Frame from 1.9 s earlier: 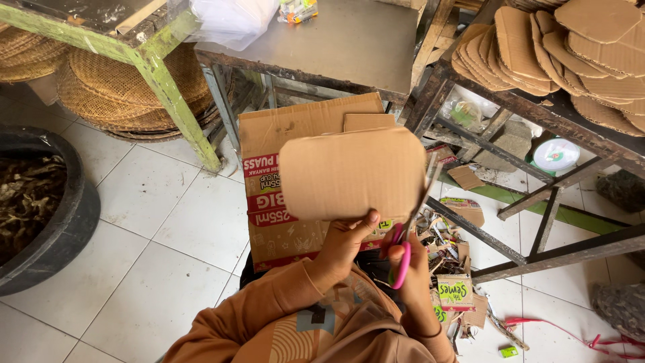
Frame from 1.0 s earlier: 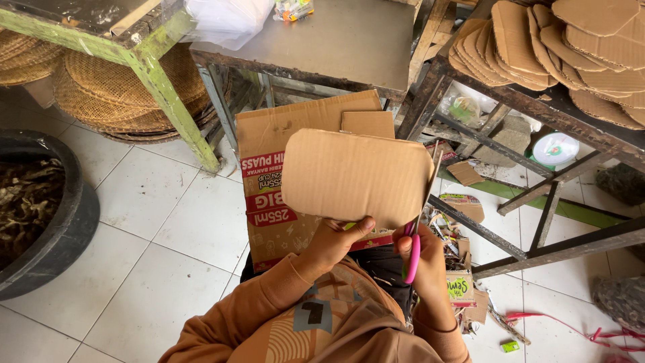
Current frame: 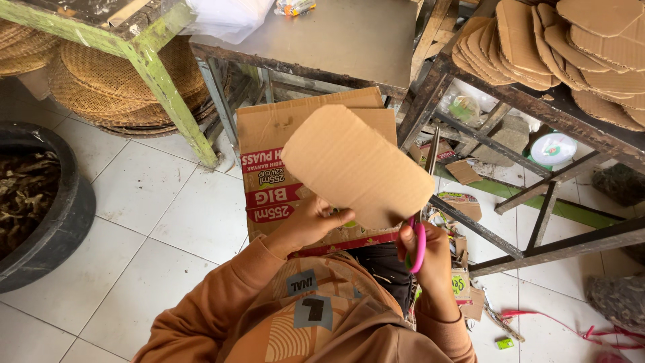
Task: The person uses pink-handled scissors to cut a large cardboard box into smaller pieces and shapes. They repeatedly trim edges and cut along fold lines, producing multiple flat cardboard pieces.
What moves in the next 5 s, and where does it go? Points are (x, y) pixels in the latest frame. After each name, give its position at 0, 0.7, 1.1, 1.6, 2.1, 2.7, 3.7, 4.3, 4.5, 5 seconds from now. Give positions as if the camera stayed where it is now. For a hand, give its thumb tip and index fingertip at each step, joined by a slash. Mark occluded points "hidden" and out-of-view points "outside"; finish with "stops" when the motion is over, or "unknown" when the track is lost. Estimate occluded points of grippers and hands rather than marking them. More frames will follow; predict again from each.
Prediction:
pink-handled scissors: (420, 212) (416, 222) (445, 214) (416, 231) (418, 236) (416, 215) (410, 229) (413, 224) (409, 221) (409, 227)
rounded cardboard piece: (358, 167) (357, 172) (377, 197) (354, 214) (358, 217) (366, 174) (344, 158) (344, 154) (341, 151) (349, 156)
left hand: (351, 214)/(351, 209) (321, 178)/(322, 166) (331, 184)/(337, 175) (340, 183)/(331, 182) (344, 186)/(334, 185) (355, 218)/(360, 215) (346, 205)/(346, 203) (341, 203)/(344, 197) (334, 199)/(338, 187) (335, 202)/(340, 177)
right hand: (404, 230)/(401, 244) (400, 248)/(394, 229) (423, 224)/(414, 223) (402, 263)/(426, 245) (401, 265)/(428, 258) (394, 232)/(412, 232) (392, 249)/(403, 242) (389, 244)/(409, 244) (389, 251)/(408, 242) (386, 249)/(403, 243)

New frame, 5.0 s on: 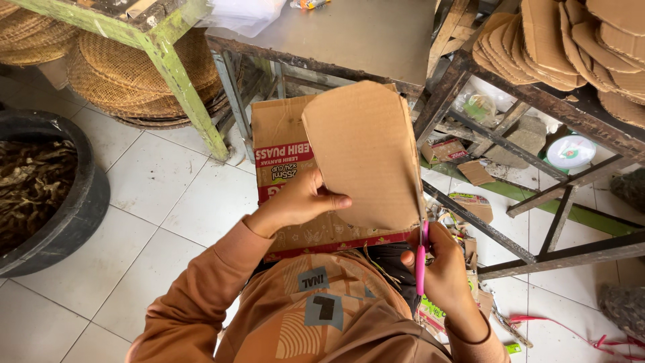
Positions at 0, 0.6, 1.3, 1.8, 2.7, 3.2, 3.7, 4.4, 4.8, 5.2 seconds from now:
pink-handled scissors: (422, 230) (433, 237) (437, 240) (511, 228) (499, 174) (419, 203) (381, 229) (397, 212) (411, 217) (410, 221)
rounded cardboard piece: (363, 156) (383, 174) (396, 191) (418, 177) outside stops
rectangular cardboard piece: (400, 122) (400, 122) (400, 122) (400, 122) (400, 122) (387, 154) (348, 132) (345, 156) (359, 156) (359, 155)
left hand: (349, 202)/(354, 177) (362, 217)/(364, 195) (373, 226)/(366, 204) (395, 216)/(391, 213) (362, 181)/(341, 160) (365, 165)/(361, 167) (339, 166)/(335, 161) (364, 195)/(366, 193) (361, 197)/(361, 190) (356, 195)/(356, 185)
right hand: (398, 251)/(415, 246) (411, 248)/(423, 249) (420, 249)/(427, 254) (468, 241)/(468, 234) (490, 169)/(482, 172) (402, 210)/(409, 209) (368, 245)/(363, 228) (388, 228)/(372, 227) (404, 242)/(387, 219) (402, 239)/(389, 223)

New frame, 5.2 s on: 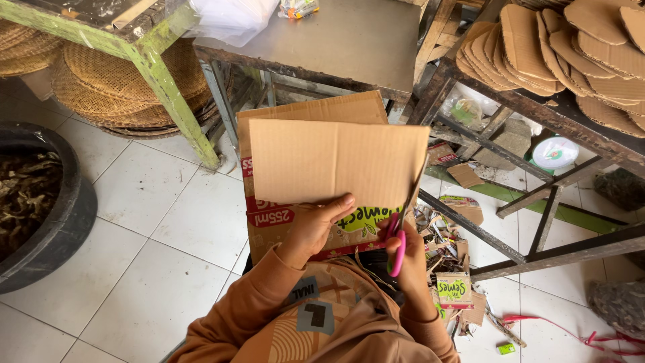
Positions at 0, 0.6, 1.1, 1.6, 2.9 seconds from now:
pink-handled scissors: (401, 224) (412, 217) (420, 217) (413, 206) (419, 206)
rectangular cardboard piece: (338, 163) (348, 168) (347, 171) (346, 166) (365, 216)
left hand: (348, 199)/(347, 190) (347, 208)/(349, 199) (346, 213)/(348, 200) (353, 208)/(353, 205) (334, 205)/(334, 204)
right hand: (393, 242)/(380, 226) (405, 234)/(389, 220) (418, 241)/(403, 220) (400, 229)/(400, 225) (387, 227)/(393, 222)

